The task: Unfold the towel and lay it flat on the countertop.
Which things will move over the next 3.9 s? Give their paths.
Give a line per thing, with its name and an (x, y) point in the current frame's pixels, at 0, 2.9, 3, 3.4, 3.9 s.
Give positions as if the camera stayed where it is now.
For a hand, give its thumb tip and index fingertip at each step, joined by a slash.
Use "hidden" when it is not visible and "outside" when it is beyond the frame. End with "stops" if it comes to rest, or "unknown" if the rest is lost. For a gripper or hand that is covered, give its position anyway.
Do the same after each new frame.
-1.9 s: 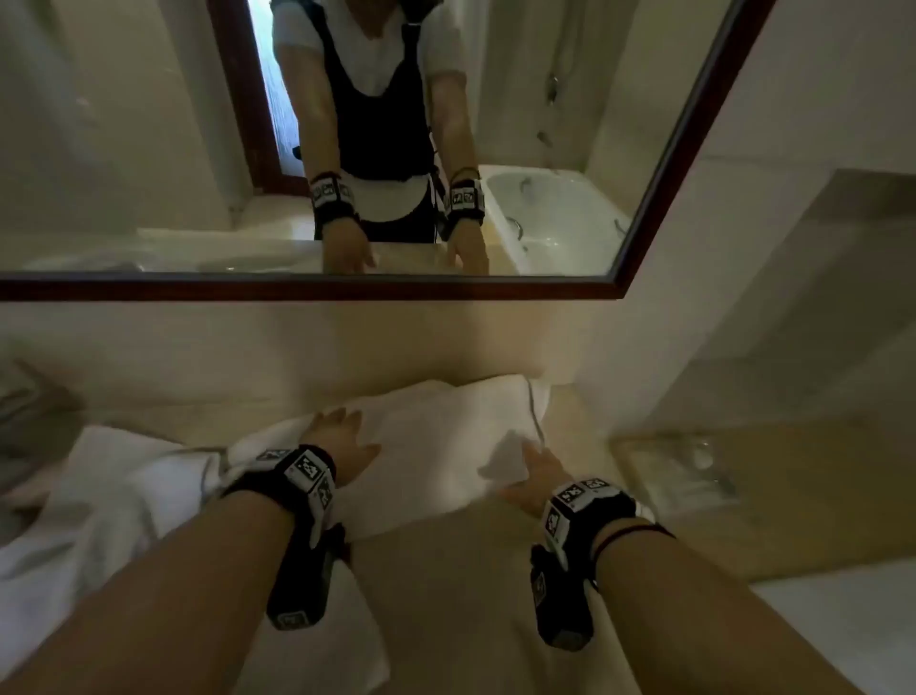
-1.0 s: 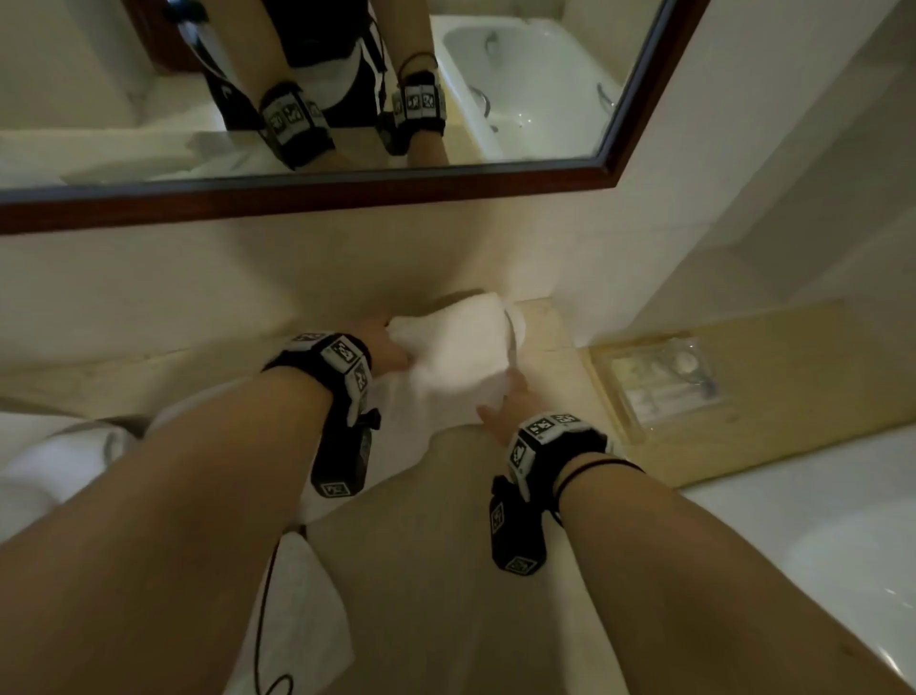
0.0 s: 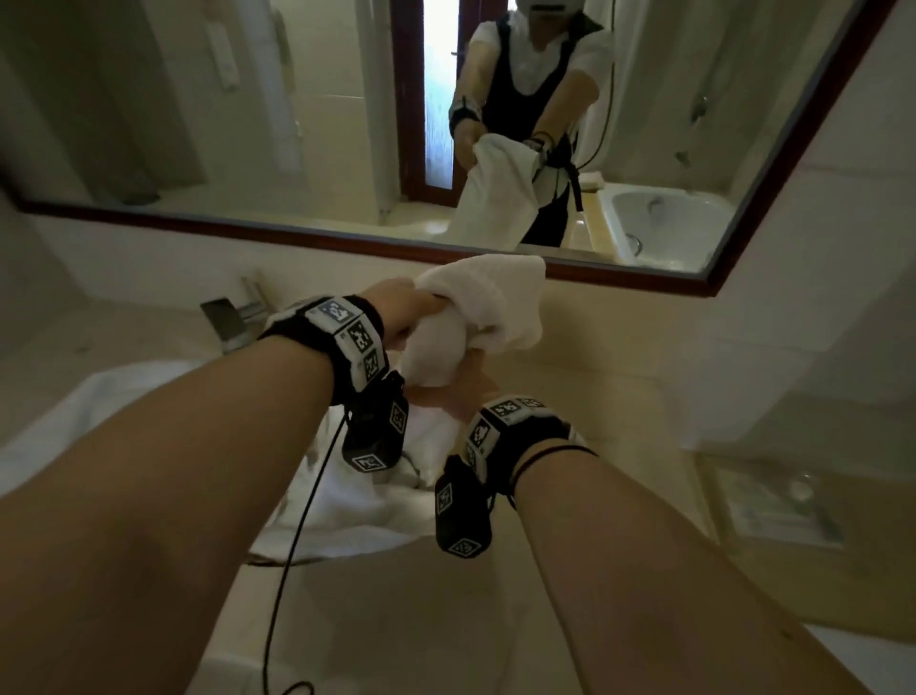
white textured towel: (437, 351) (526, 487) (525, 480) (526, 450) (524, 465)
right hand: (409, 388)/(470, 348) (573, 405)/(602, 389) (563, 392)/(598, 380) (582, 346)/(585, 341) (571, 393)/(576, 391)

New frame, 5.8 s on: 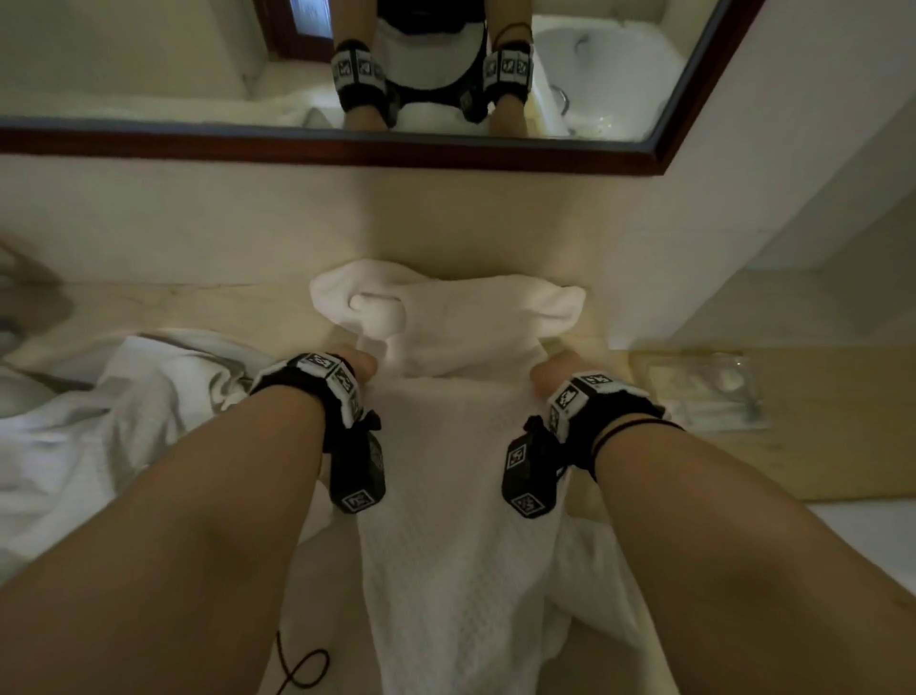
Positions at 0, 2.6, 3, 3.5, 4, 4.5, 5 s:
white textured towel: hidden (425, 447) (446, 472) (439, 466) (433, 456) (444, 468) (452, 457)

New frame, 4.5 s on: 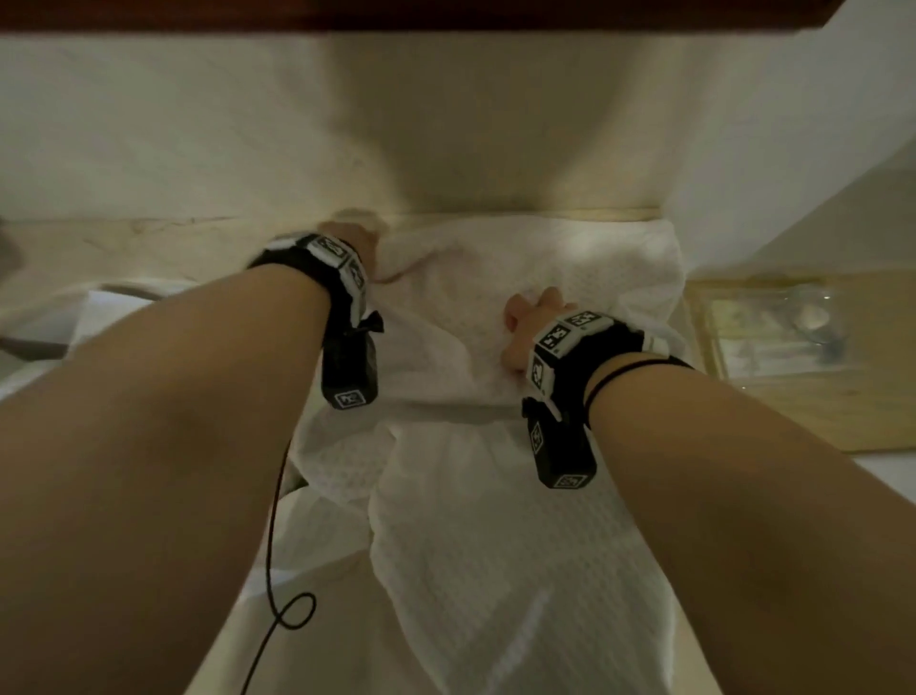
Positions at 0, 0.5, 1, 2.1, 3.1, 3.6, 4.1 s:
white textured towel: (479, 437) (489, 426) (504, 416) (537, 454) (514, 545) (523, 618) (567, 558)
left hand: (375, 266)/(359, 247) (375, 218)/(353, 175) (497, 362)/(462, 272) (568, 375)/(547, 324) (417, 644)/(381, 576) outside/(449, 660) (497, 641)/(441, 581)
right hand: (509, 375)/(513, 317) (526, 320)/(529, 298) (580, 303)/(584, 254) (679, 379)/(692, 366) (618, 688)/(678, 617) outside/(671, 676) (836, 670)/(865, 595)

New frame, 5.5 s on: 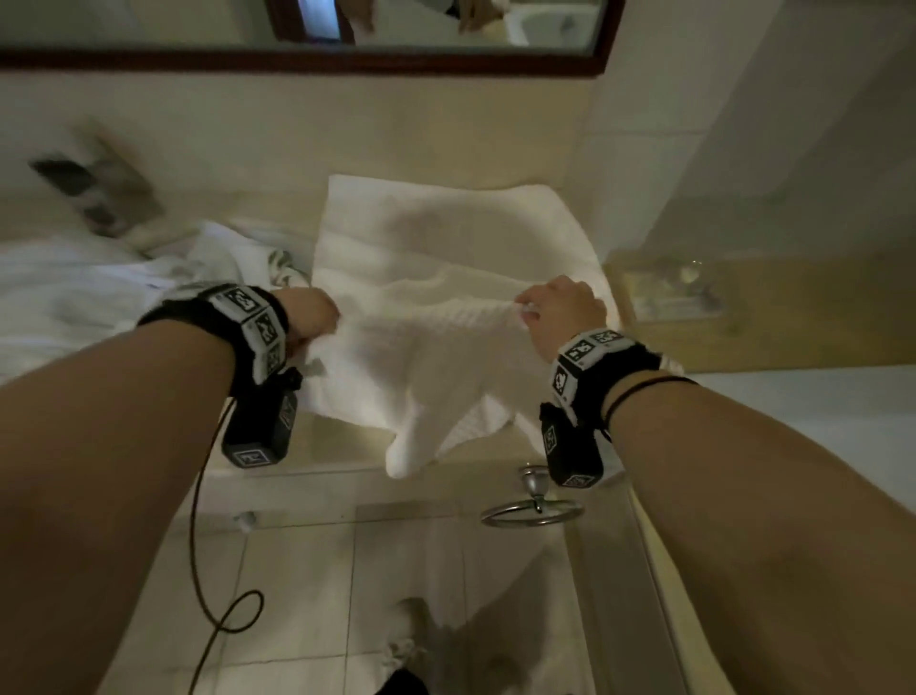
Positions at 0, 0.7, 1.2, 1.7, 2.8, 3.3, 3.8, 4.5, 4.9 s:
white textured towel: (451, 315) (456, 350) (462, 357) (470, 369) (479, 339) (493, 321) (499, 307) (467, 302) (454, 309)
left hand: (327, 318)/(331, 310) (355, 440)/(308, 411) (362, 395)/(329, 368) (348, 427)/(336, 410) (448, 261)/(445, 244) (511, 248)/(499, 230) (514, 245)/(500, 216) (458, 226)/(435, 204) (443, 228)/(417, 200)
right hand: (528, 303)/(520, 292) (531, 458)/(534, 413) (571, 414)/(575, 401) (589, 439)/(578, 413) (564, 275)/(582, 250) (590, 231)/(606, 232) (577, 184)/(580, 181) (492, 224)/(505, 204) (464, 216)/(479, 201)

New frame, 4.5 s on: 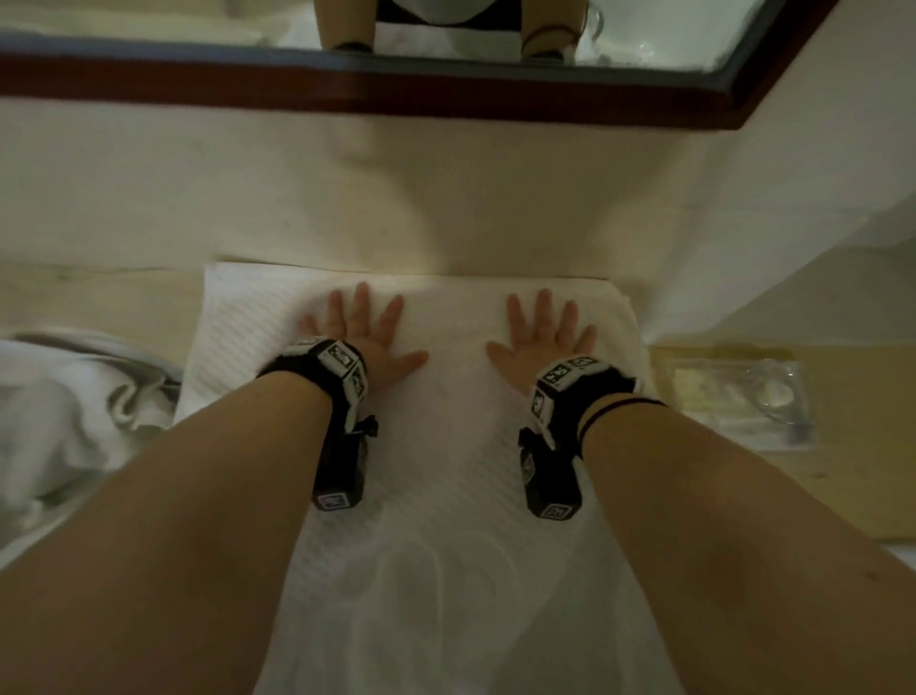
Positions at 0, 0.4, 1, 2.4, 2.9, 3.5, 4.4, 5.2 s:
white textured towel: (437, 487) (412, 506) (403, 538) (405, 655) outside outside outside outside
left hand: (430, 355)/(397, 298) (403, 360)/(367, 293) (313, 381)/(265, 310) outside/(298, 661) outside outside outside outside
right hand: (488, 343)/(513, 300) (441, 335)/(470, 297) (497, 390)/(542, 339) outside/(543, 628) outside outside outside outside

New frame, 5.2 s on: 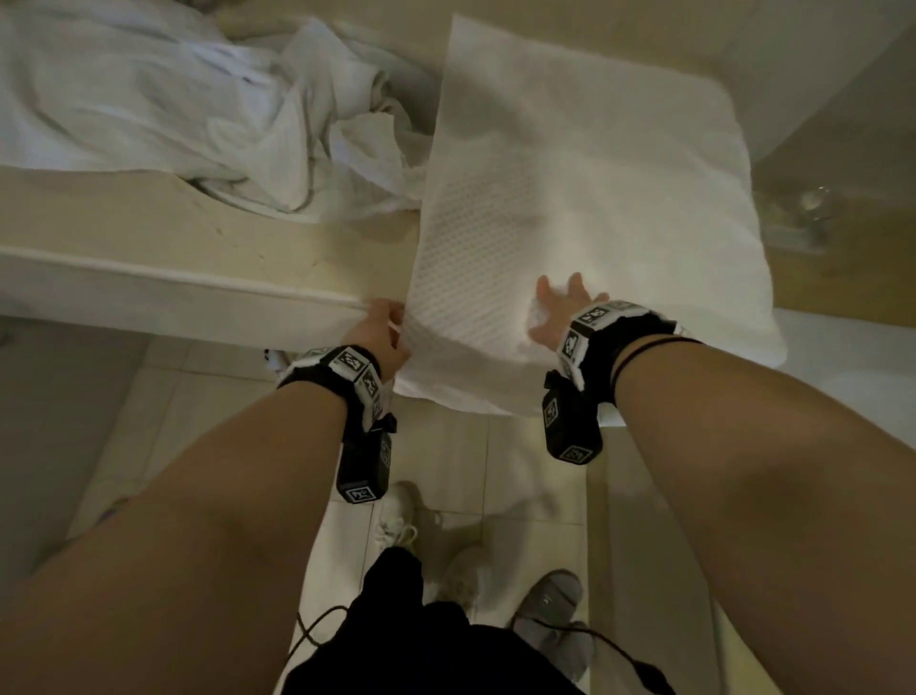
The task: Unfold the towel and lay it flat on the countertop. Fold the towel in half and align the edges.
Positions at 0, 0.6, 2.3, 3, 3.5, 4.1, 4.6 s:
white textured towel: (580, 229) (596, 225) (609, 163) (683, 235) (671, 259) (665, 252) (667, 235)
left hand: (408, 346)/(398, 313) (389, 245)/(394, 244) (533, 124)/(559, 134) (746, 82)/(739, 84) (744, 181)/(736, 188) (756, 192)/(761, 183) (672, 204)/(672, 168)
right hand: (528, 336)/(541, 282) (534, 324)/(540, 310) (573, 305)/(604, 306) (769, 341)/(772, 352) (795, 317)/(783, 335) (760, 299)/(759, 323) (695, 239)/(701, 203)

